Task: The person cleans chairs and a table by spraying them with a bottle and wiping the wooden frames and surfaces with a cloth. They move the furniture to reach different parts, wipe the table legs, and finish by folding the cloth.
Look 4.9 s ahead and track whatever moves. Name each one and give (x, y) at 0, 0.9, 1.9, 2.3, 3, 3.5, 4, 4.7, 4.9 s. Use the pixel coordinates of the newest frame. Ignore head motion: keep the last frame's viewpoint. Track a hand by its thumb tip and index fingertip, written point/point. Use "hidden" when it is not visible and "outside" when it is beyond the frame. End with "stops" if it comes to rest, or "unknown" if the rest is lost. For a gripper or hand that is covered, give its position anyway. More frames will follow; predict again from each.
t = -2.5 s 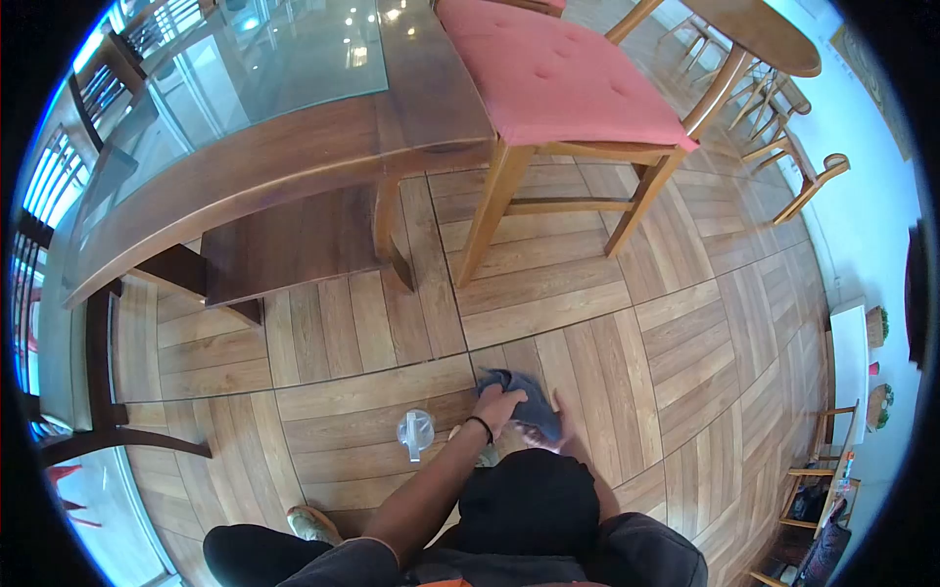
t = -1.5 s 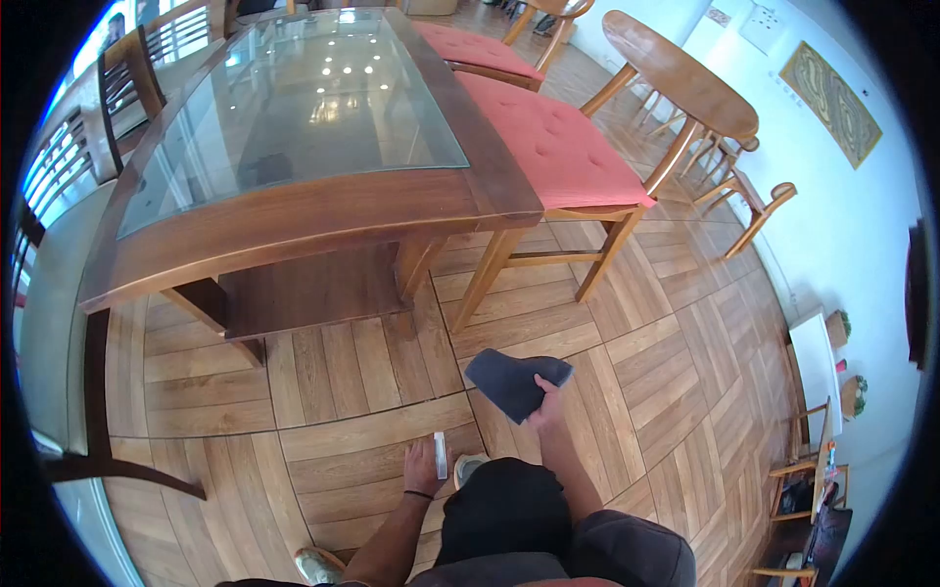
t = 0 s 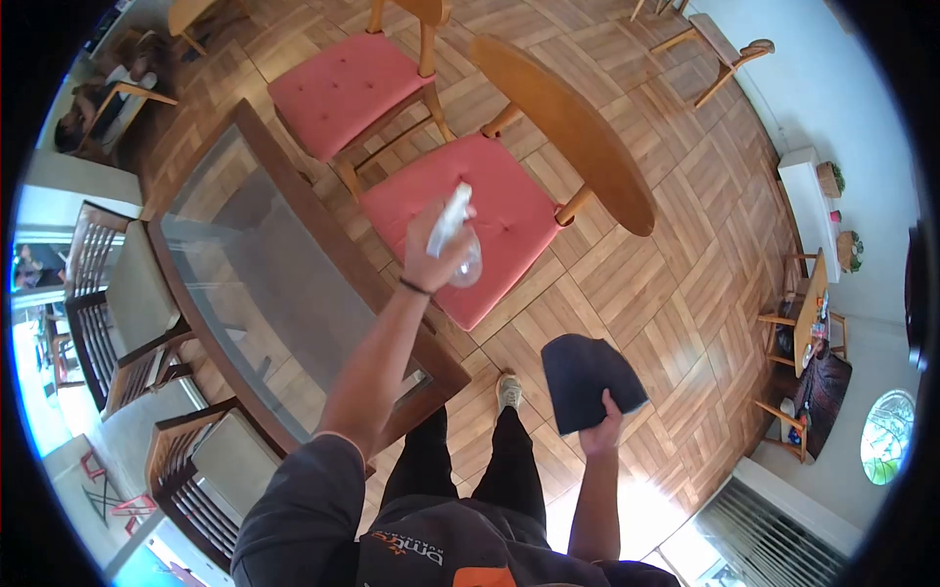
dark blue-grey cloth: (590, 382) (549, 394) (626, 187) (607, 164) (507, 72) (515, 72) (597, 138) (635, 186) (634, 187)
clear spray bottle with white trigger: (457, 242) (563, 257) (446, 291) (446, 288) (419, 291) (415, 299) (436, 300) (446, 260) (451, 260)
left hand: (467, 227)/(466, 208) (571, 257)/(570, 245) (460, 278)/(452, 260) (457, 273)/(449, 258) (420, 276)/(410, 265) (416, 283)/(406, 272) (444, 284)/(432, 269) (459, 276)/(438, 237) (431, 280)/(412, 236)
right hand: (607, 391)/(599, 379) (563, 402)/(558, 391) (588, 220)/(601, 183) (598, 192)/(585, 161) (507, 89)/(482, 64) (516, 66)/(514, 39) (612, 151)/(617, 125) (641, 218)/(656, 189) (636, 224)/(655, 189)

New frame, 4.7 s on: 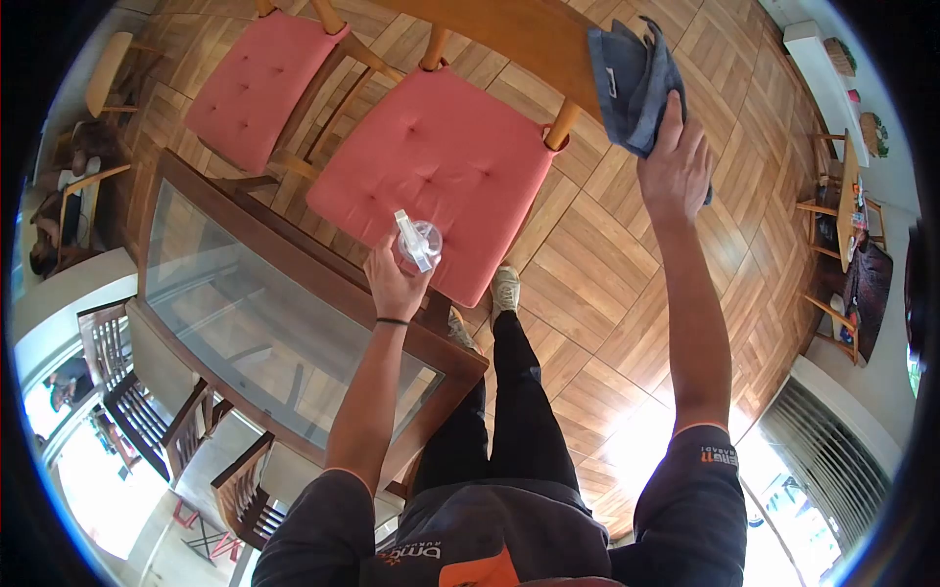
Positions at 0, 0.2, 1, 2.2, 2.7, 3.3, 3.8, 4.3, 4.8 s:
dark blue-grey cloth: (640, 91) (639, 92) outside (420, 10) (560, 85) (673, 173) (634, 106) (467, 2) outside
left hand: (435, 261)/(393, 225) (403, 277)/(362, 234) (356, 268)/(328, 248) (347, 270)/(328, 250) stops
right hand: (659, 135)/(674, 92) (653, 144)/(673, 92) outside (447, 43)/(434, 36) (573, 121)/(567, 109) (675, 194)/(668, 170) (640, 140)/(608, 100) (487, 25)/(425, 10) (432, 17)/(381, 4)

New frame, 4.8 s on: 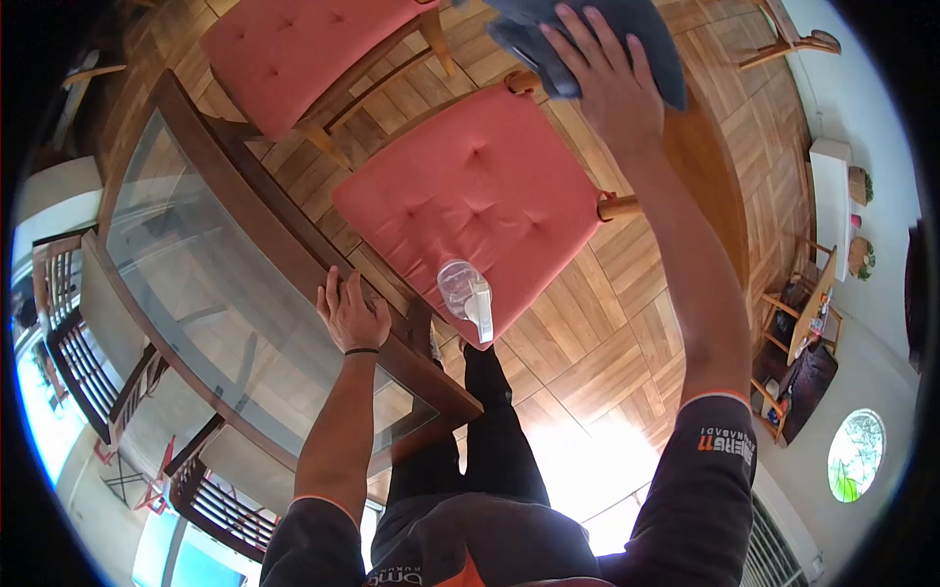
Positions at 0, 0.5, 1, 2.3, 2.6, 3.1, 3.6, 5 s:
dark blue-grey cloth: (595, 47) (690, 261) (658, 340) (604, 210) (607, 210) (648, 204) (703, 208) (622, 218)
clear spray bottle with white trigger: (466, 295) (466, 295) (466, 295) (628, 328) (639, 329) (653, 321) (603, 334) (578, 348)
left hand: (369, 298)/(357, 272) (372, 296)/(358, 271) (461, 325)/(417, 293) (636, 311)/(636, 308) (646, 314)/(647, 313) (653, 307)/(661, 296) (592, 325)/(593, 315) (576, 344)/(580, 338)
right hand: (591, 73)/(550, 26) (680, 285)/(678, 258) (678, 343)/(668, 332) (616, 208)/(610, 200) (618, 206)/(614, 197) (659, 206)/(654, 190) (672, 219)/(695, 210) (667, 222)/(648, 208)

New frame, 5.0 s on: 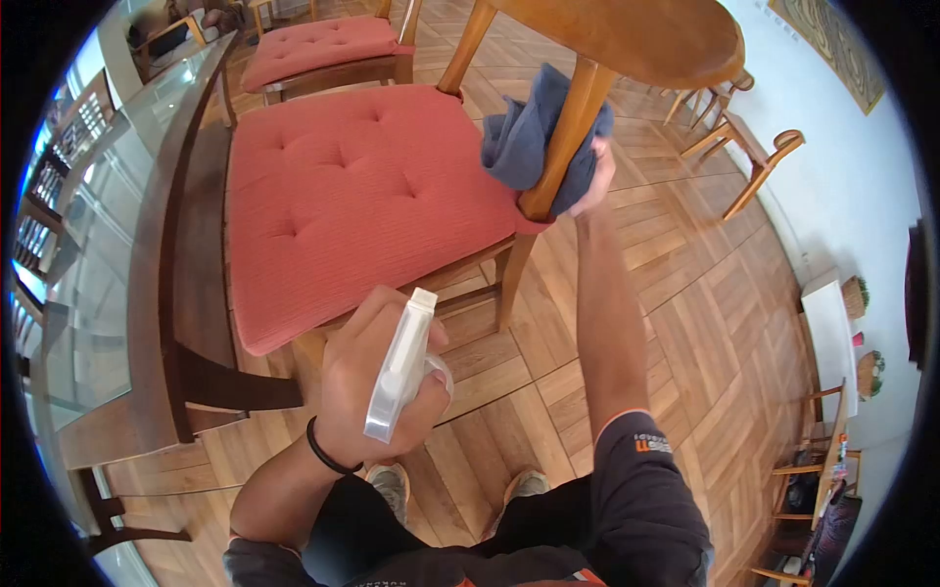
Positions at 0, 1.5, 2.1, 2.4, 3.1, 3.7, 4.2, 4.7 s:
dark blue-grey cloth: (536, 139) (625, 174) (519, 250) (522, 278) (519, 306) (568, 376) (579, 343) (518, 337)
clear spray bottle with white trigger: (413, 373) (488, 393) (472, 395) (478, 396) (480, 390) (496, 399) (492, 424) (415, 423)
left hand: (418, 380)/(425, 347) (493, 396)/(504, 368) (476, 401)/(481, 375) (481, 402)/(485, 378) (487, 384)/(489, 362) (501, 387)/(501, 382) (498, 413)/(498, 405) (413, 414)/(404, 403)
right hand: (615, 136)/(569, 97) (621, 200)/(630, 180) (486, 273)/(506, 251) (504, 290)/(514, 277) (518, 308)/(521, 308) (585, 363)/(574, 366) (600, 335)/(591, 331) (540, 329)/(527, 324)

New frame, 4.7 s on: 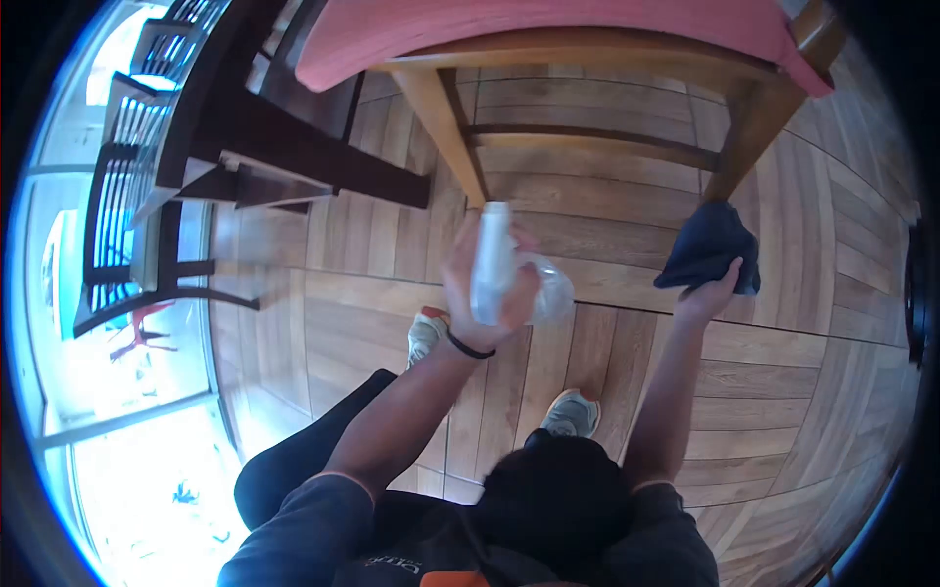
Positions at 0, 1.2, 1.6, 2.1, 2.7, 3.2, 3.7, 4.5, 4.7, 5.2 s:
dark blue-grey cloth: (709, 252) (731, 326) (746, 306) (799, 99) (719, 212) (740, 186) (717, 117) (456, 89) (467, 150) (472, 192)
clear spray bottle with white trigger: (519, 279) (544, 324) (557, 308) (555, 336) (546, 344) stops
left hand: (523, 265)/(516, 242) (555, 320)/(554, 303) (560, 306)/(567, 286) (579, 341)/(567, 314) (565, 361)/(546, 320) (446, 316)/(394, 274) (281, 105)/(279, 75) (343, 308)/(320, 270) (339, 320)/(316, 281) (332, 335)/(304, 296)
right hand: (740, 258)/(727, 244) (759, 353)/(753, 326) (773, 331)/(767, 312) (749, 94)/(800, 77) (684, 198)/(704, 197) (700, 182)/(730, 175) (627, 104)/(660, 75) (452, 134)/(416, 112) (462, 172)/(433, 156) (468, 200)/(447, 180)

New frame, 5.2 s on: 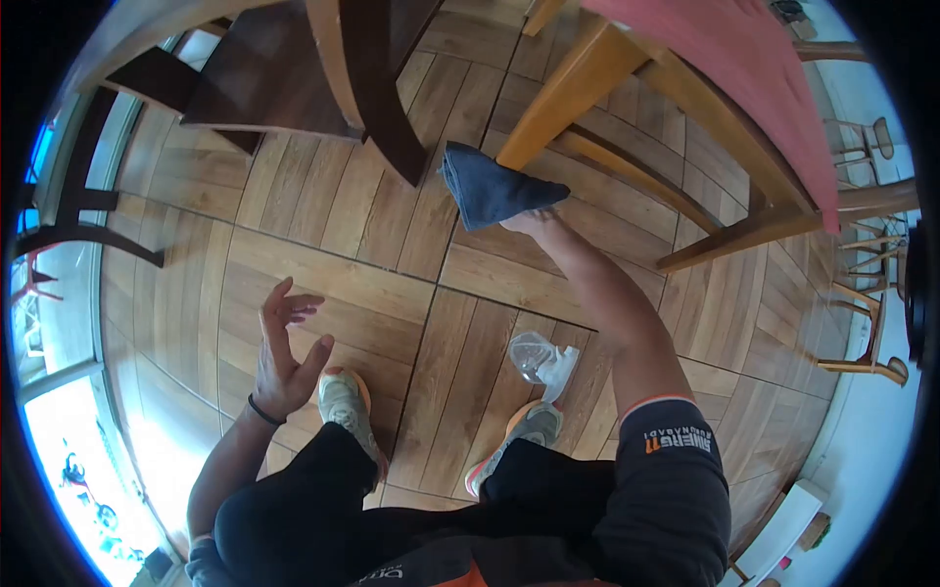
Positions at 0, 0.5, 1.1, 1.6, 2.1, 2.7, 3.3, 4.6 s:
dark blue-grey cloth: (495, 188) (606, 84) (751, 209) (642, 168) (657, 175) (605, 143) (699, 198) (704, 258)
left hand: (325, 340)/(288, 277) (343, 330)/(314, 265) (353, 320)/(329, 255) (344, 314)/(321, 253) (344, 310)/(319, 247) (329, 318)/(303, 256) (342, 315)/(316, 251) (384, 334)/(354, 224)
right hand: (485, 194)/(471, 166) (608, 94)/(588, 63) (732, 233)/(746, 207) (609, 174)/(631, 141) (646, 209)/(640, 176) (574, 155)/(577, 120) (680, 209)/(680, 179) (708, 257)/(710, 247)

